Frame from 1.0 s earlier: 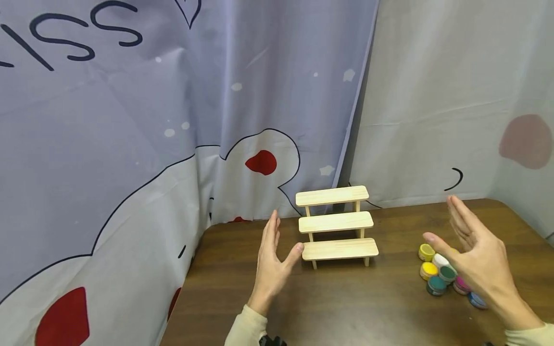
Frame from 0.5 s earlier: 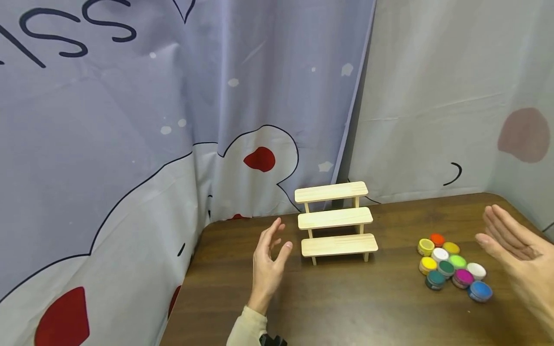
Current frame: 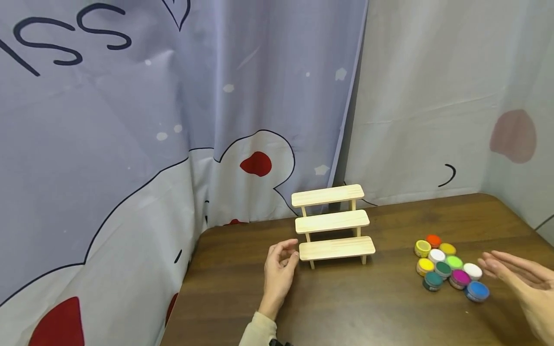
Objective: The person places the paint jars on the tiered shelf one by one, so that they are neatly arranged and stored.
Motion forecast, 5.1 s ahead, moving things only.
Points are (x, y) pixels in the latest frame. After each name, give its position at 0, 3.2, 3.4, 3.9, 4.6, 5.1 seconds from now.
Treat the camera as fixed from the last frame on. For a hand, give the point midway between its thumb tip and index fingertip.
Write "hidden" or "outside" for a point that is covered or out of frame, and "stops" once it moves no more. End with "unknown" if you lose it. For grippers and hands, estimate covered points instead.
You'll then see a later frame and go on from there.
blue paint jar: (477, 291) (478, 233) (455, 219) (400, 189) (342, 181) (313, 182)
right hand: (490, 255) (476, 226) (450, 215) (395, 188) (337, 179) (309, 181)

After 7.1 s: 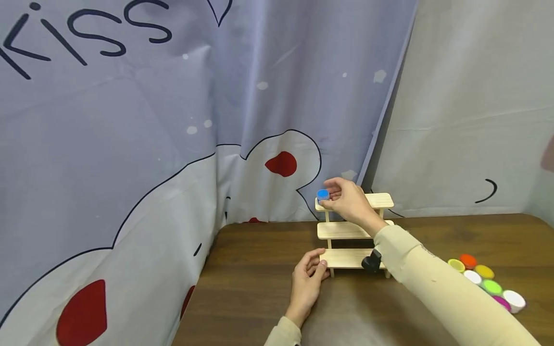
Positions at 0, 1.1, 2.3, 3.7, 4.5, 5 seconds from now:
right hand: (319, 193) (342, 166) (432, 146) (518, 183) (520, 238) (517, 272)

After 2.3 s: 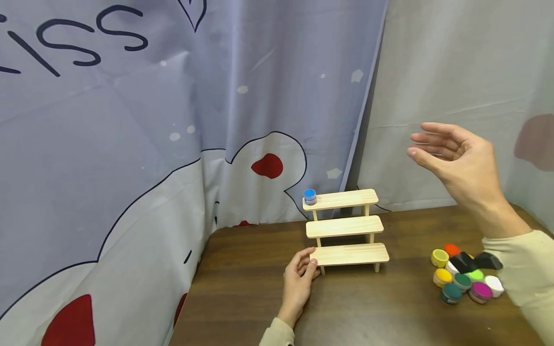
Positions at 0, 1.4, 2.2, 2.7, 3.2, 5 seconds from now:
right hand: (409, 142) (494, 174) (499, 228) (498, 261) (489, 276) (493, 281)

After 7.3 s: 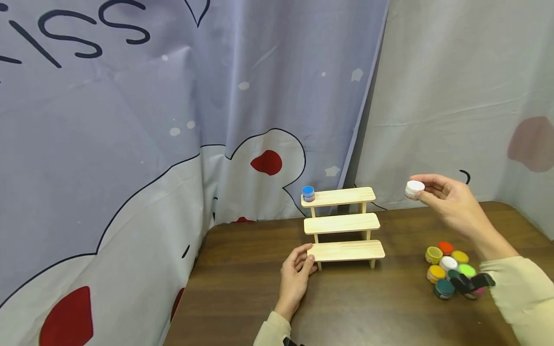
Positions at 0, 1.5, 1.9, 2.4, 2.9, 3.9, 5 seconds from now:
white paint jar: (415, 189) (346, 180) (338, 184) (329, 186) (327, 192) stops
right hand: (407, 186) (341, 179) (333, 182) (324, 185) (321, 189) (328, 184) (368, 163)

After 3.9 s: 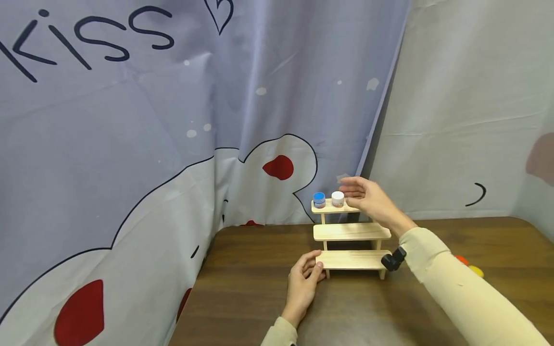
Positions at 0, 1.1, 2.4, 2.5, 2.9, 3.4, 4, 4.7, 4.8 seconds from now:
right hand: (339, 191) (381, 170) (492, 228) (493, 235) (496, 260) (499, 284) (492, 293) (481, 296) (481, 296)

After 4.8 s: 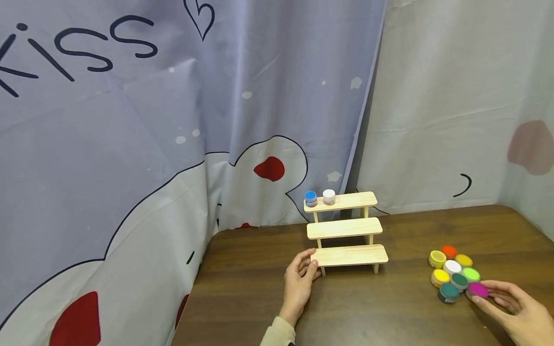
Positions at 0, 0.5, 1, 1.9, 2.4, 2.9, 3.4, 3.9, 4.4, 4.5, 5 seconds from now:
magenta paint jar: (477, 292) (477, 293) (481, 294) (466, 226) (420, 187) (381, 177) (362, 181) (354, 188) (349, 193) stops
right hand: (472, 285) (470, 285) (476, 286) (455, 223) (414, 185) (377, 176) (356, 179) (348, 187) (343, 191) stops

